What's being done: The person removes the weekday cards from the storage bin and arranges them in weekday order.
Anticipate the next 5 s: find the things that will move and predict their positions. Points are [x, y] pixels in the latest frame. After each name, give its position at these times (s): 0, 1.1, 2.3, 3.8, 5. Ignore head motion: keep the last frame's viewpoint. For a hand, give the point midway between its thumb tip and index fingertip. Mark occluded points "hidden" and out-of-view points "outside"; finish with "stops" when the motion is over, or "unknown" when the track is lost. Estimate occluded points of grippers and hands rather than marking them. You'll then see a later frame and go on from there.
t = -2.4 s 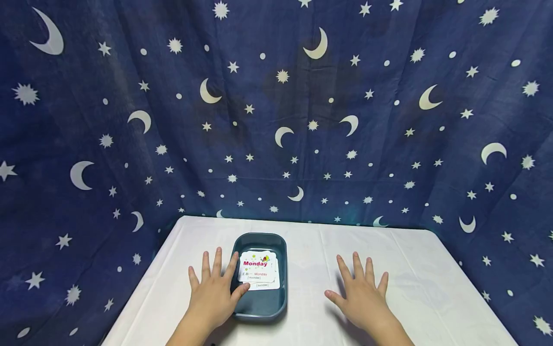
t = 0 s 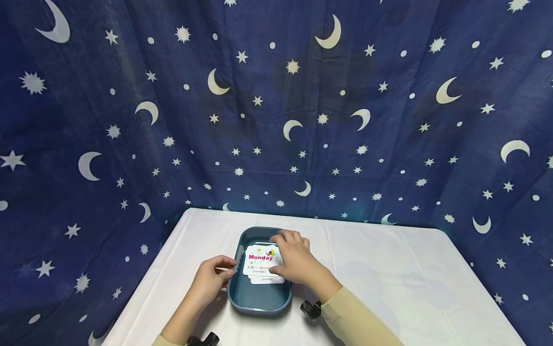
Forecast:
white Monday flashcard: [261, 259] [261, 259] [260, 259] [260, 261] [275, 244]
right hand: [271, 257] [256, 260] [256, 258] [265, 251] [282, 230]

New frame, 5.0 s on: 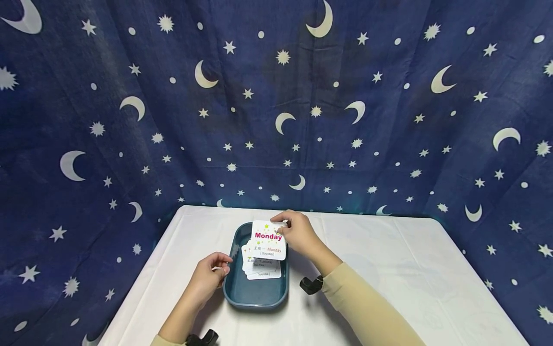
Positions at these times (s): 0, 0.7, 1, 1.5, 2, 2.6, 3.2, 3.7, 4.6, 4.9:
white Monday flashcard: [269, 240] [294, 235] [302, 236] [308, 241] [305, 246] stops
right hand: [276, 226] [303, 221] [312, 223] [316, 229] [313, 234] [312, 235] [313, 237] [313, 229] [290, 225] [279, 229]

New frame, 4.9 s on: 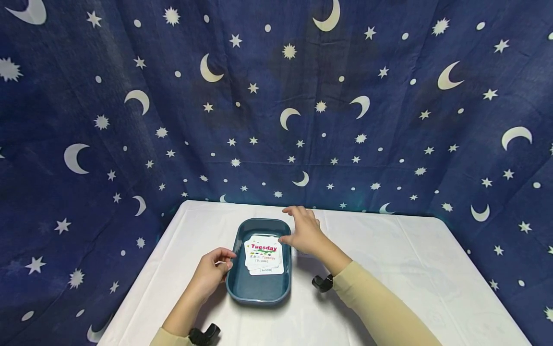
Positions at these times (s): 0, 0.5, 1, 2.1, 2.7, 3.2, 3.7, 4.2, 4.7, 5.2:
right hand: [282, 226] [268, 236] [257, 244] [259, 254] [261, 255] [262, 255] [262, 254] [262, 254] [263, 246] [268, 240]

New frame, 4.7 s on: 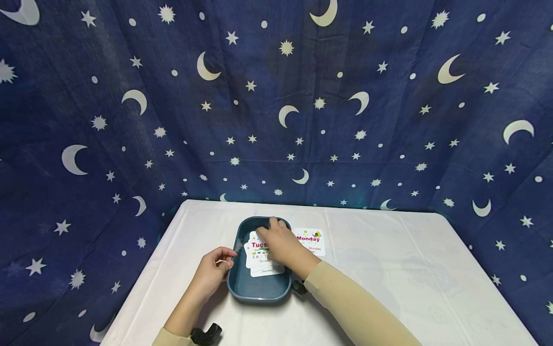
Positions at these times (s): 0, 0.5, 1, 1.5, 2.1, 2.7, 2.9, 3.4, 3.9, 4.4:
white Tuesday flashcard: [264, 248] [265, 248] [265, 247] [276, 240] [298, 236] [323, 237] [329, 238] [341, 240] stops
right hand: [264, 244] [268, 239] [270, 234] [281, 227] [304, 223] [330, 224] [336, 226] [347, 229] [347, 233] [346, 235]

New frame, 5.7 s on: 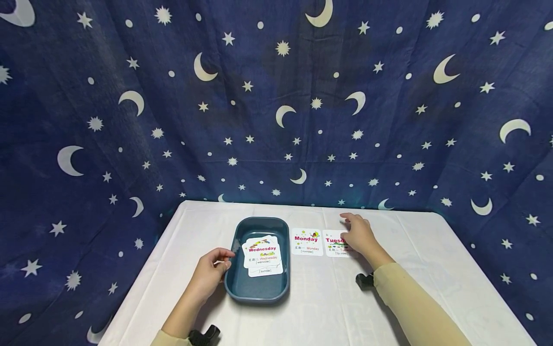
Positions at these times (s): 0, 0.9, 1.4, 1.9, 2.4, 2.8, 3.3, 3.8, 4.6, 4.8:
right hand: [344, 226] [323, 222] [303, 228] [282, 237] [267, 245] [259, 248] [256, 251] [256, 253] stops

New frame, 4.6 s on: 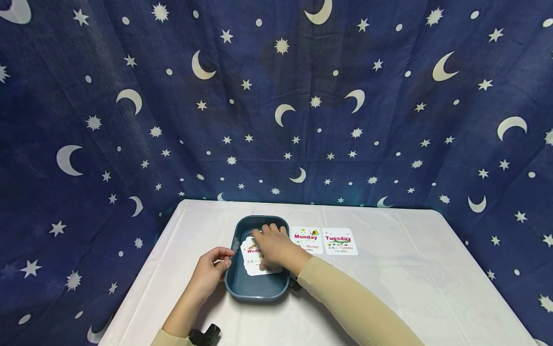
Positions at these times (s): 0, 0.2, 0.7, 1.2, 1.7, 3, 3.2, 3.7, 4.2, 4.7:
white Wednesday flashcard: [259, 254] [260, 254] [259, 253] [258, 257] [258, 259] [303, 239] [313, 238] [338, 237] [361, 238] [372, 239]
right hand: [257, 254] [256, 254] [256, 252] [258, 245] [261, 244] [310, 225] [320, 223] [344, 223] [366, 225] [377, 229]

